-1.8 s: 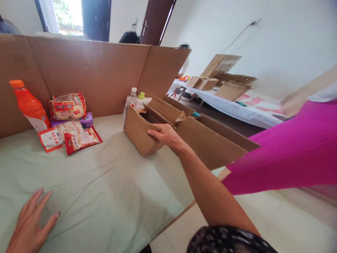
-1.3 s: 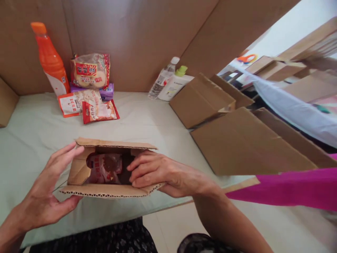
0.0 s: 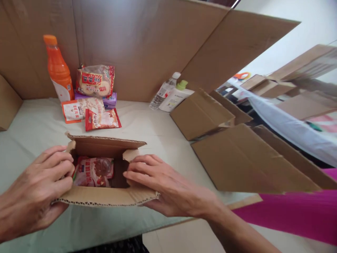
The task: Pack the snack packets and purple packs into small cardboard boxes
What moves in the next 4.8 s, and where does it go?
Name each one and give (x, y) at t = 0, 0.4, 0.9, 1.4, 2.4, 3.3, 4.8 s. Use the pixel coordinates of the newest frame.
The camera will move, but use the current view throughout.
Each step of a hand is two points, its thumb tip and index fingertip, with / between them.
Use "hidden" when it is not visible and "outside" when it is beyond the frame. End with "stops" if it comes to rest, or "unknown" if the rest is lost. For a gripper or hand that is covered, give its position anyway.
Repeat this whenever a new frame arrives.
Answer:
small cardboard box: (104, 171) (102, 173) (108, 171) (109, 171) (102, 166) (104, 163) hidden
small red-edged snack packet: (103, 119) (103, 119) (103, 119) (102, 120) (93, 160) (93, 152) hidden
left hand: (67, 188)/(68, 194) (65, 188)/(69, 191) (71, 187)/(75, 190) (69, 188)/(81, 175) (60, 185)/(66, 187) (74, 166)/(73, 147) unknown
right hand: (141, 195)/(127, 182) (149, 186)/(134, 192) (162, 170)/(160, 180) (110, 119)/(105, 115) (109, 163)/(110, 162) (137, 171)/(135, 135) (81, 177)/(73, 168)

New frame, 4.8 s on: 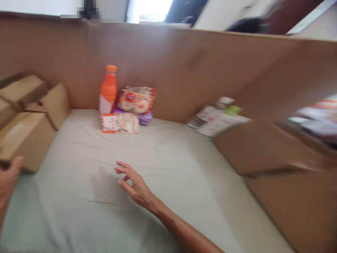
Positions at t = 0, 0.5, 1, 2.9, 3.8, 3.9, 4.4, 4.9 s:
small cardboard box: (298, 207) outside (254, 188) (163, 170) (188, 179) (185, 175) (194, 176) (200, 181)
red and clear rice cracker bag: (136, 100) (136, 100) (136, 100) (177, 68) (149, 171) (167, 170) stops
right hand: (118, 181)/(112, 171) outside (226, 202)/(225, 208) (184, 74)/(186, 78) (163, 182)/(154, 182) (186, 179)/(167, 171) (200, 214)/(178, 166) (211, 197)/(195, 168)

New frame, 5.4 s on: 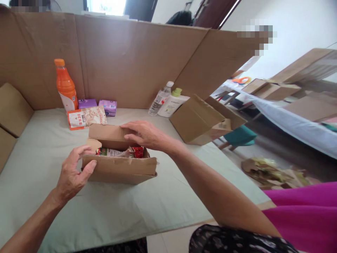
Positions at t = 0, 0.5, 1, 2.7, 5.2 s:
small cardboard box: (120, 156) (116, 160) (91, 169) hidden hidden
small cardboard box: (203, 120) (203, 120) (203, 120) (196, 117) (99, 147)
orange and white nut pouch: (87, 117) (87, 117) (87, 117) (87, 117) (204, 169)
left hand: (92, 160)/(90, 148) (91, 157)/(97, 145) (72, 195)/(73, 174) (120, 212)/(126, 188) (128, 206)/(141, 192)
right hand: (127, 135)/(120, 129) (138, 177)/(130, 153) (119, 166)/(108, 153) (200, 114)/(197, 120) (229, 181)/(232, 181)

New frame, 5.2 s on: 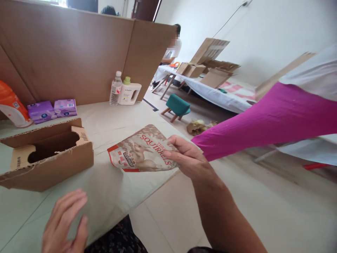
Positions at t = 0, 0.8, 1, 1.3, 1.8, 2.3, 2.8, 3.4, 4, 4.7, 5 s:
small cardboard box: (50, 155) (50, 155) (50, 155) (50, 155) (50, 155) (55, 168) (53, 165) (54, 162) (56, 160) (64, 159) (63, 159)
orange and white nut pouch: (143, 150) (111, 199) (114, 198) (102, 220) hidden (22, 134) (32, 143) (23, 162) (47, 153) (44, 158) (44, 158)
left hand: (89, 210)/(93, 192) (108, 199)/(102, 176) (98, 211)/(88, 180) (94, 252)/(87, 195) outside (23, 175)/(45, 175) outside/(9, 188) outside/(13, 181) outside/(8, 184) (12, 180)/(14, 157) (21, 178)/(22, 162)
right hand: (159, 153)/(163, 151) (126, 214)/(119, 208) (135, 197)/(125, 198) (128, 214)/(125, 211) (103, 151)/(109, 147) (49, 138)/(65, 137) (62, 142)/(66, 141) (62, 151)/(65, 156) (70, 150)/(71, 154) (74, 138)/(78, 144) (79, 160)/(79, 159)

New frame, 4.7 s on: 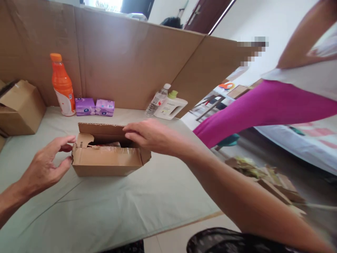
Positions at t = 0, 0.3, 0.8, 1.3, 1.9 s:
left hand: (69, 156)/(75, 137) (75, 157)/(76, 143) (81, 165)/(84, 148) (85, 150)/(82, 133) (91, 171)/(94, 149)
right hand: (125, 135)/(124, 141) (124, 157)/(124, 157) (137, 166)/(133, 154) (141, 154)/(142, 133) (139, 162)/(135, 144)

